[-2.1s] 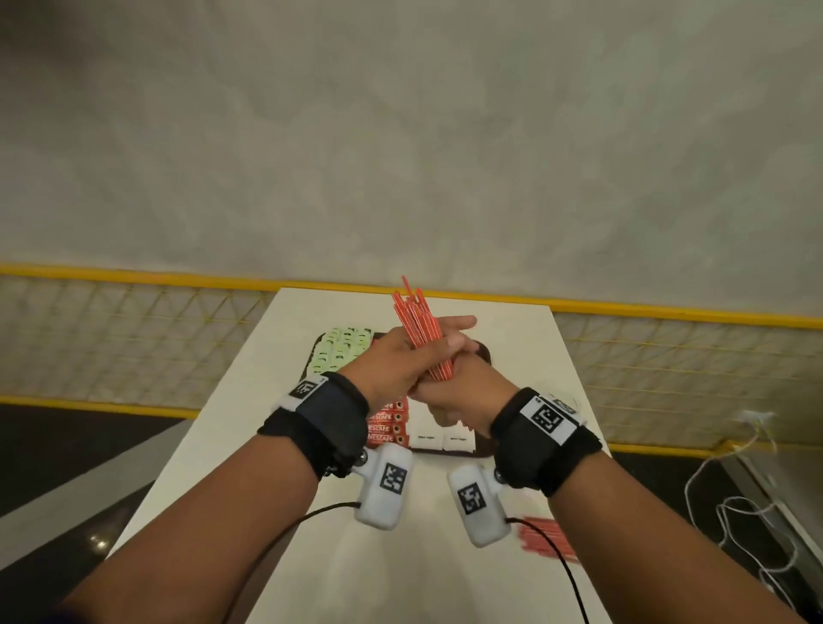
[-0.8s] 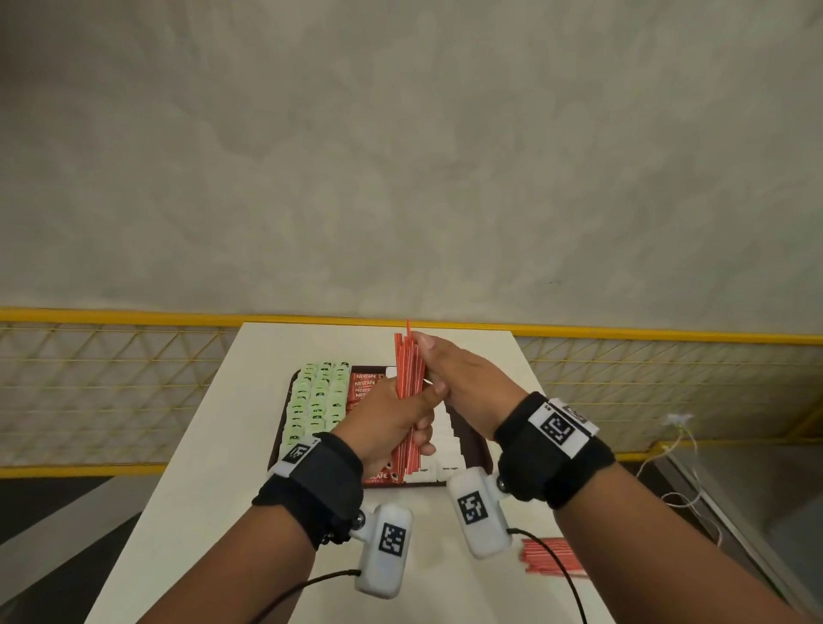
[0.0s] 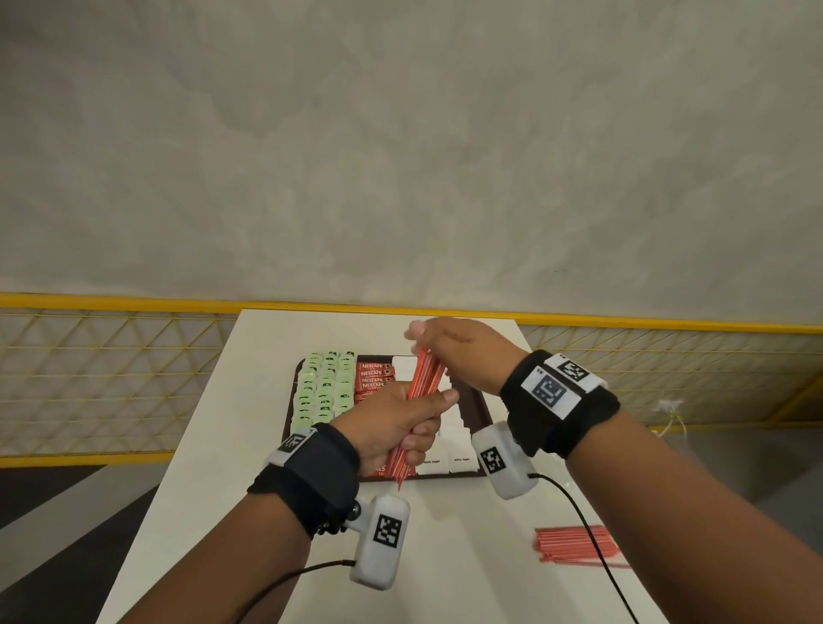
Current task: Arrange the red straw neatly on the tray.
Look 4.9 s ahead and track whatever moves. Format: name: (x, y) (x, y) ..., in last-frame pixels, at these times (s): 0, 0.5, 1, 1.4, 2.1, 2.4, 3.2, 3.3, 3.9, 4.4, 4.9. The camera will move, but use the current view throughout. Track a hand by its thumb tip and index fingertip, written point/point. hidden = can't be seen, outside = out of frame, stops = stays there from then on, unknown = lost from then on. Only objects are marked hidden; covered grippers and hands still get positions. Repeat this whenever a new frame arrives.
bundle of red straws: (415, 410) (412, 414) (428, 396) (407, 403) (393, 404) (400, 399) (482, 398) (491, 413) (479, 434) stops
left hand: (455, 396)/(430, 415) (459, 423)/(442, 427) (393, 374)/(425, 412) (402, 393)/(416, 422) (384, 392)/(395, 411) (389, 393)/(397, 410) (432, 407)/(438, 431) (433, 435)/(426, 448) (404, 473)/(405, 466) (403, 472)/(405, 468) (431, 457)/(424, 459)
right hand: (412, 323)/(404, 345) (401, 362)/(429, 369) (446, 345)/(462, 365) (401, 349)/(419, 375) (398, 341)/(383, 332) (397, 343)/(408, 317) (469, 390)/(477, 398) (477, 404)/(486, 408) (468, 429)/(482, 422) (477, 420)/(488, 418) (493, 422)/(494, 427)

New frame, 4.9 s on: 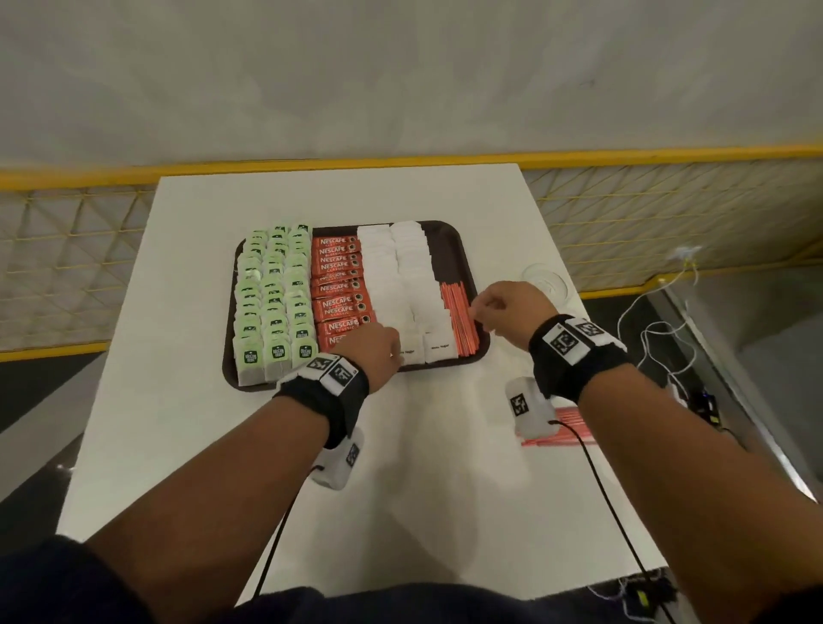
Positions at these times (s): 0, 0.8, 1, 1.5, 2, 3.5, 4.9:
bundle of red straws: (562, 428) (566, 423) (569, 418) (564, 421) (565, 422) (427, 320) (283, 347)
left hand: (399, 351)/(393, 353) (556, 442)/(544, 403) (549, 421)/(546, 403) (547, 415)/(546, 408) (549, 420)/(548, 409) (494, 350)/(480, 307) (349, 335)/(297, 359)
right hand: (474, 308)/(476, 313) (584, 429)/(576, 398) (583, 424)/(577, 404) (578, 432)/(573, 408) (577, 425)/(571, 414) (429, 377)/(435, 379) (213, 199)/(223, 241)

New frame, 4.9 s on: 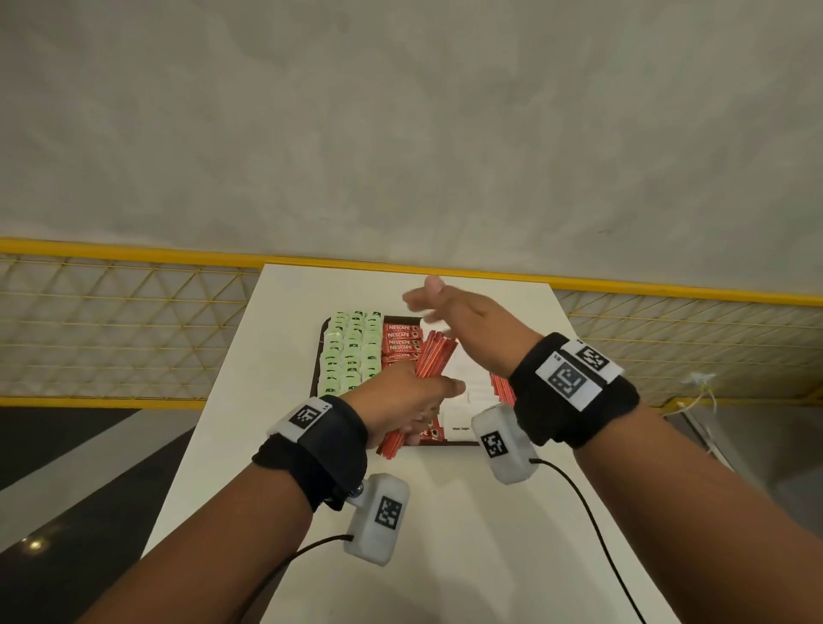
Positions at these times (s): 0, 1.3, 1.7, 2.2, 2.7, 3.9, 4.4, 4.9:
bundle of red straws: (419, 390) (437, 378) (451, 378) (479, 372) (500, 343) (417, 335) stops
brown tray of sachets: (414, 378) (414, 378) (414, 378) (414, 378) (414, 378) (414, 378) (420, 380) (384, 381)
left hand: (463, 389)/(429, 400) (431, 360)/(442, 373) (446, 352)/(443, 373) (494, 336)/(476, 356) (475, 443)/(472, 439) (459, 439)/(468, 438) (326, 404)/(314, 394) (275, 445)/(263, 431)
right hand: (426, 285)/(395, 311) (442, 324)/(437, 323) (466, 370)/(466, 376) (479, 379)/(480, 384) (496, 357)/(494, 357) (509, 343)/(511, 351) (524, 411)/(529, 413) (498, 414)/(502, 413)

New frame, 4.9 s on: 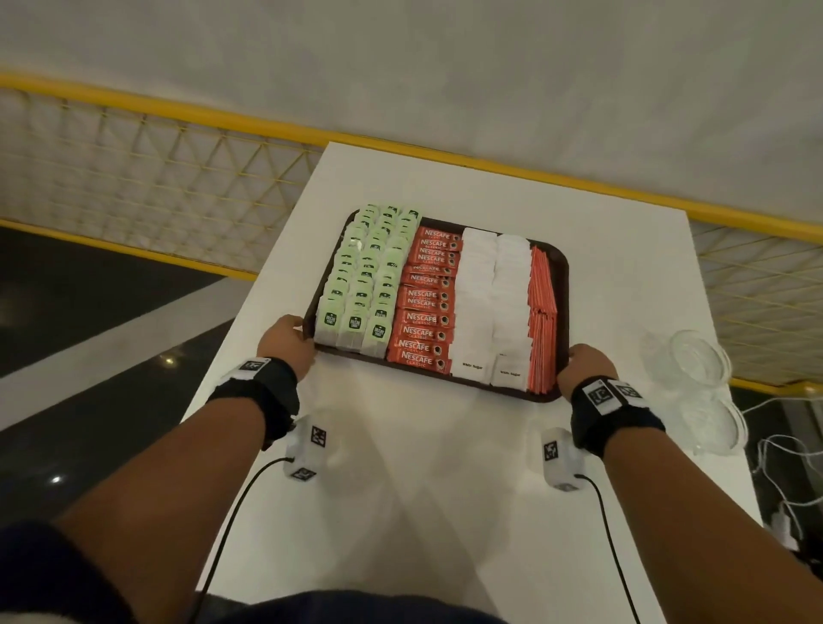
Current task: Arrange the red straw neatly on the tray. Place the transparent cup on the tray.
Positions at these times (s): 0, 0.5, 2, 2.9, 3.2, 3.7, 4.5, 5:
brown tray of sachets: (437, 301) (385, 285) (378, 273) stops
transparent cup with handle: (692, 362) (692, 362) (692, 362) (656, 335) (554, 291) (467, 294) (519, 315) (555, 333)
transparent cup with handle: (707, 423) (707, 423) (707, 423) (696, 418) (637, 361) (545, 281) (541, 260) (541, 260)
left hand: (311, 346)/(303, 329) (271, 339)/(256, 322) (669, 379)/(678, 313) (665, 369)/(644, 308) (567, 321)/(540, 261) (475, 326)/(449, 262) (513, 348)/(513, 281) (548, 361)/(542, 312)
right hand: (566, 367)/(571, 367) (505, 344)/(514, 339) (684, 438)/(742, 425) (707, 459)/(712, 475) (639, 398)/(640, 410) (539, 304)/(542, 315) (560, 306)/(546, 312) (587, 337)/(573, 338)

